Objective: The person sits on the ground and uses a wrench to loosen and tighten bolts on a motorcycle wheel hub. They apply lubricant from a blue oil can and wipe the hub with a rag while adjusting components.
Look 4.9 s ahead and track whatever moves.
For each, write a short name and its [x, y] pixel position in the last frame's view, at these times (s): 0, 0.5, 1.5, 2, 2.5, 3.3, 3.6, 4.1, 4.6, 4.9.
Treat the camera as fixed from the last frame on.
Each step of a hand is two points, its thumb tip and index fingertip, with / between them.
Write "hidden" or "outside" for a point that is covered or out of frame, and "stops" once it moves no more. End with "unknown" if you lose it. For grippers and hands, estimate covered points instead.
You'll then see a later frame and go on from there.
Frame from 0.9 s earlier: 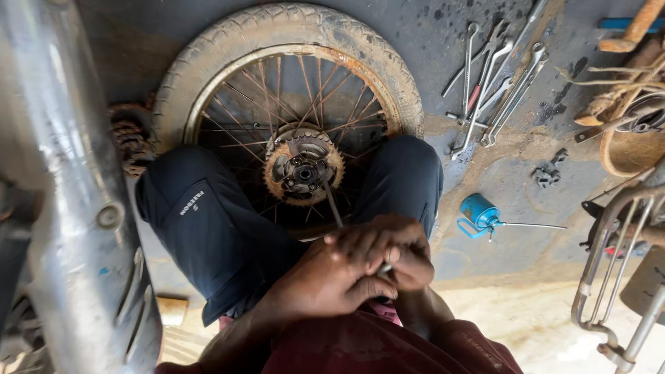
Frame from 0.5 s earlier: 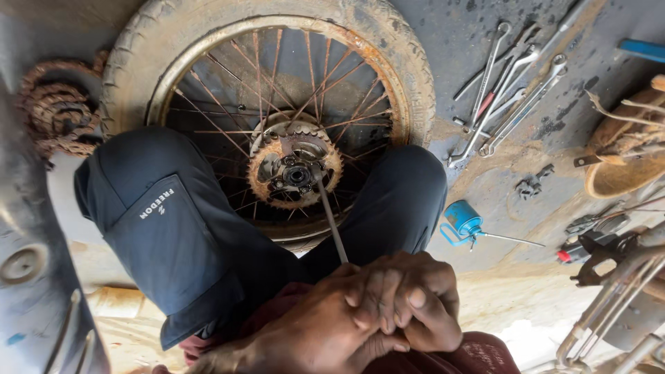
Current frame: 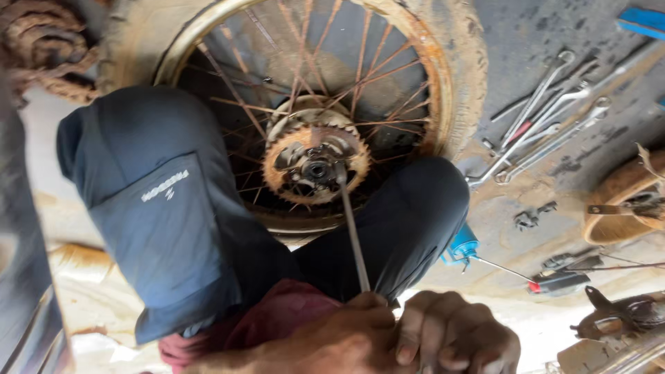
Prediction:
T-handle socket wrench: [355, 247] [366, 285] [384, 237] [393, 240] [391, 238] [361, 239] hidden hidden hidden hidden
hammer with metal pipe handle: hidden [397, 269] [455, 283] outside [535, 186] [483, 215] [470, 214] [463, 219] [462, 220] [448, 234]
left hand: outside/[421, 356] [377, 309]/[363, 294] [407, 243]/[374, 237] [426, 248]/[384, 241] [418, 250]/[378, 239] [411, 261]/[414, 237] [403, 268]/[408, 237] [408, 290]/[414, 252] [400, 277]/[406, 252] [402, 300]/[414, 272]
right hand: [514, 361]/[462, 361] [439, 250]/[436, 245] [443, 292]/[470, 295] outside [617, 214]/[580, 213] [543, 272]/[515, 214] [516, 292]/[518, 253] [608, 201]/[551, 202] [494, 331]/[501, 283] outside/[611, 360]

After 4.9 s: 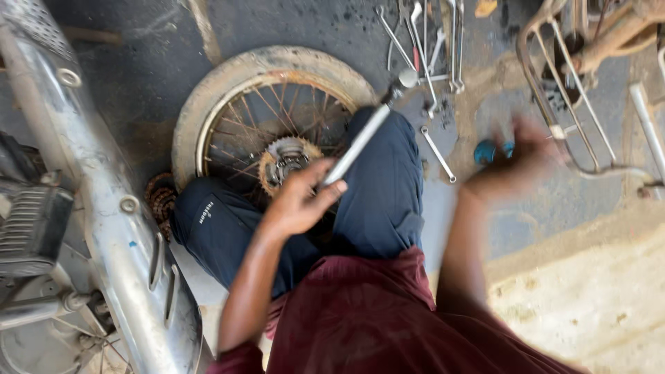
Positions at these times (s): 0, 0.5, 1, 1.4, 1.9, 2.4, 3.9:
T-handle socket wrench: hidden hidden [282, 177] [311, 176] [312, 178] [300, 170] [317, 190]
hammer with metal pipe handle: [364, 138] [389, 135] [351, 126] [387, 140] [392, 135] [392, 131] [385, 140]
left hand: [348, 186]/[346, 168] [359, 187]/[356, 171] [344, 158]/[339, 149] [371, 208]/[357, 183] [363, 219]/[358, 180] [368, 208]/[351, 171] [366, 227]/[362, 216]
right hand: [537, 113]/[498, 93] [496, 157]/[481, 138] [408, 42]/[414, 35] [416, 54]/[426, 73] [424, 48]/[427, 64] [432, 55]/[436, 63] [369, 78]/[396, 83]

